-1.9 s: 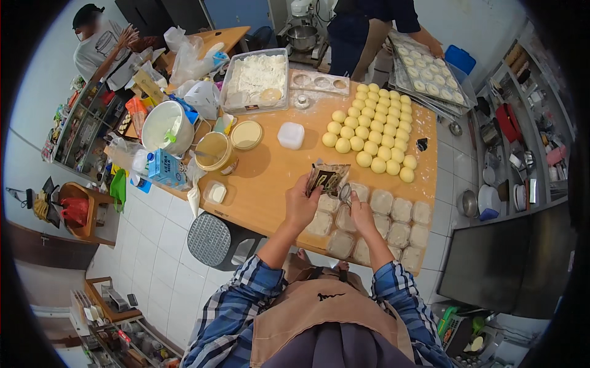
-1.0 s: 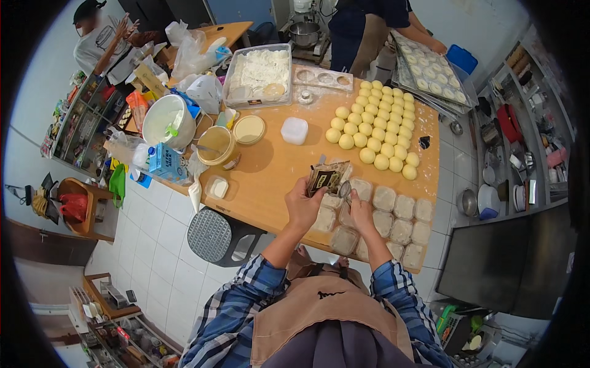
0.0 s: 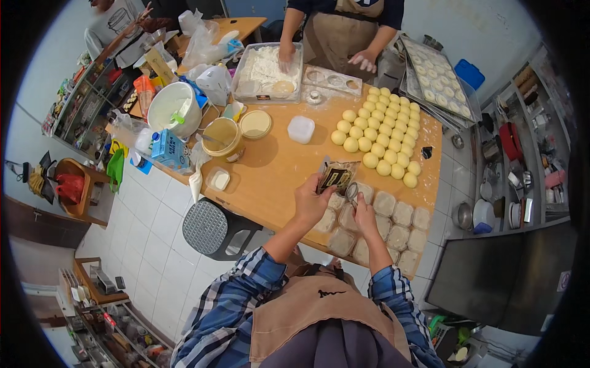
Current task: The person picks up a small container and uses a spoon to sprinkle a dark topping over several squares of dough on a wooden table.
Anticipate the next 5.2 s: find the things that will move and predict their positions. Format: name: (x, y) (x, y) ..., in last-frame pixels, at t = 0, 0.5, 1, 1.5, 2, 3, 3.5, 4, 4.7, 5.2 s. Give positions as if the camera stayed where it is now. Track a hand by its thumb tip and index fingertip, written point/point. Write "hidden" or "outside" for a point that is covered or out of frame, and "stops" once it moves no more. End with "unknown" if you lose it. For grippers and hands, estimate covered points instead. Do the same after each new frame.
brown and black powder sachet: (336, 178) (323, 171) (311, 173) (301, 179) (296, 191) (302, 194) (297, 196) stops
small metal sieve: (351, 190) (348, 189) (343, 190) (337, 190) (336, 186) (340, 186) (332, 188) (330, 194) (337, 195) (330, 192)
left hand: (332, 186)/(326, 178) (322, 182)/(316, 173) (310, 182)/(306, 173) (298, 189)/(296, 180) (292, 201)/(288, 192) (297, 205)/(296, 194) (292, 209)/(289, 197) (292, 209)/(290, 197) unknown
right hand: (360, 193)/(356, 217) (358, 192)/(354, 215) (359, 193)/(355, 217) (352, 191)/(354, 209) (350, 188)/(353, 208) (354, 188)/(357, 206) (347, 188)/(351, 205) (344, 194)/(352, 211) (351, 197)/(356, 213) (345, 194)/(351, 210)

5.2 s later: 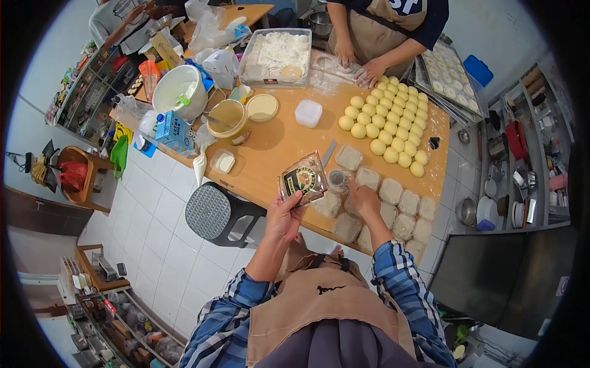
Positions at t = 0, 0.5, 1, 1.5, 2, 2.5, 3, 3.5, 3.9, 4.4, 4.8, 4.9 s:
small metal sieve: (336, 178) (340, 178) (338, 177) (338, 181) (344, 181) (341, 181) (340, 171) (350, 173) (349, 179) (343, 172) (338, 178) (340, 182)

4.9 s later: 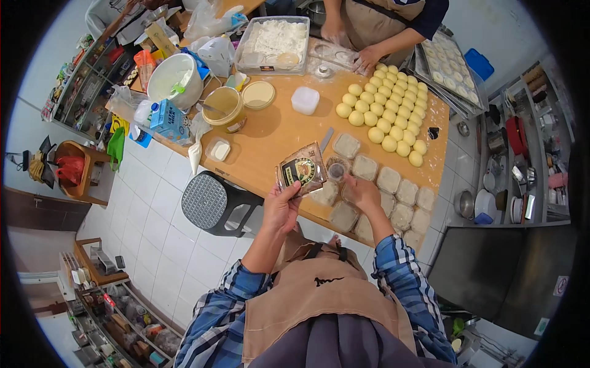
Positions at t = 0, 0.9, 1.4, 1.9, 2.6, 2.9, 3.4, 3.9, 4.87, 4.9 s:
brown and black powder sachet: (301, 170) (300, 170) (300, 168) (302, 168) (301, 171) (298, 172) (294, 174) (294, 175) (287, 179) (287, 179)
small metal sieve: (336, 170) (346, 162) (336, 160) (336, 171) (332, 183) (325, 184) (333, 187) (331, 190) (318, 191) (318, 190)
left hand: (297, 182)/(294, 172) (297, 182)/(294, 172) (295, 180)/(293, 169) (298, 181)/(294, 170) (296, 184)/(293, 173) (294, 186)/(290, 175) (290, 188)/(286, 178) (291, 188)/(288, 178) (284, 191)/(280, 181) (284, 192)/(280, 181)
right hand: (347, 175)/(352, 188) (355, 168)/(361, 184) (346, 164)/(352, 180) (346, 176)/(353, 191) (345, 188)/(349, 202) (338, 190)/(343, 203) (346, 193)/(350, 208) (345, 196)/(350, 215) (330, 196)/(337, 209) (331, 195)/(337, 208)

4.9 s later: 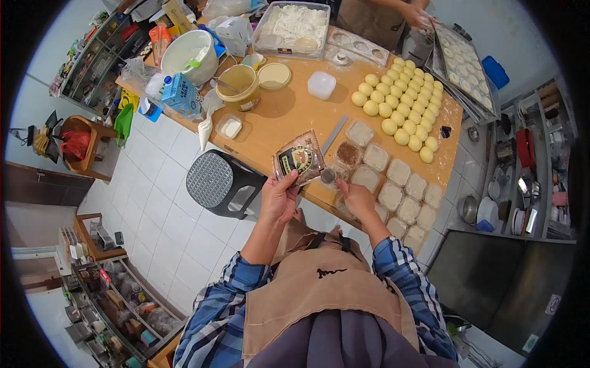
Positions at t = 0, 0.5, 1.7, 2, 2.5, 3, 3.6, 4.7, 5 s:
brown and black powder sachet: (299, 159) (293, 158) (298, 160) (297, 160) (297, 159) (296, 160) (300, 157) (295, 149) (293, 147)
small metal sieve: (327, 176) (333, 167) (341, 178) (343, 170) (334, 168) (333, 181) (364, 140) (368, 128) (364, 126)
left hand: (294, 172)/(291, 161) (289, 171)/(286, 161) (295, 173)/(290, 162) (293, 173)/(289, 163) (293, 172)/(288, 162) (291, 173)/(288, 164) (295, 170)/(292, 161) (288, 162)/(286, 151) (289, 160)/(286, 150)
right hand: (340, 181)/(345, 196) (345, 174)/(351, 189) (352, 184)/(356, 197) (354, 177)/(359, 194) (345, 172)/(353, 190) (344, 185)/(351, 199) (373, 149)/(368, 170) (377, 133)/(379, 152) (375, 130)/(376, 148)

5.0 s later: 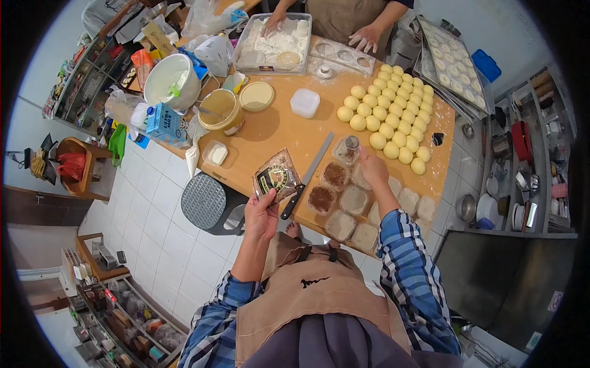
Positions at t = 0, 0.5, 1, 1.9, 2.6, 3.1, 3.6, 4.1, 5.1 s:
left hand: (273, 191)/(270, 179) (270, 192)/(267, 181) (270, 193)/(267, 184) (271, 197)/(269, 186) (267, 195)/(264, 184) (264, 194)/(260, 185) (263, 195)/(258, 186) (265, 197)/(260, 186) (267, 196)/(263, 186)
right hand: (362, 147)/(366, 164) (356, 151)/(360, 166) (356, 155)/(358, 169) (367, 158)/(371, 175) (365, 149)/(369, 164) (359, 148)/(363, 164) (356, 150)/(361, 167) (354, 154)/(359, 168) (367, 156)/(371, 173)

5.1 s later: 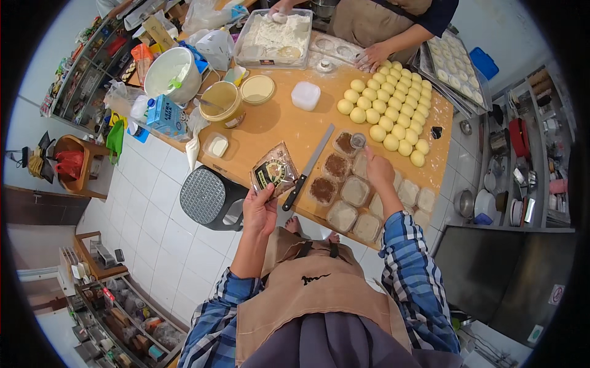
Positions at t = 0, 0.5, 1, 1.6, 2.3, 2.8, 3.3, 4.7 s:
brown and black powder sachet: (275, 170) (270, 170) (269, 170) (273, 169) (315, 166) (319, 163) (303, 167) (294, 169)
small metal sieve: (358, 141) (351, 133) (343, 138) (358, 136) (366, 165) (368, 161) (367, 159) (362, 164)
left hand: (270, 185)/(266, 175) (265, 185)/(261, 174) (265, 184)/(261, 174) (269, 183)/(265, 175) (311, 176)/(307, 165) (313, 175)/(309, 165) (299, 179)/(295, 168) (290, 182)/(285, 171)
right hand: (368, 148)/(371, 165) (363, 140)/(366, 156) (355, 144)/(359, 160) (366, 145)/(368, 163) (378, 172)/(377, 187) (381, 167)/(378, 184) (381, 164)/(379, 183) (374, 172)/(375, 189)

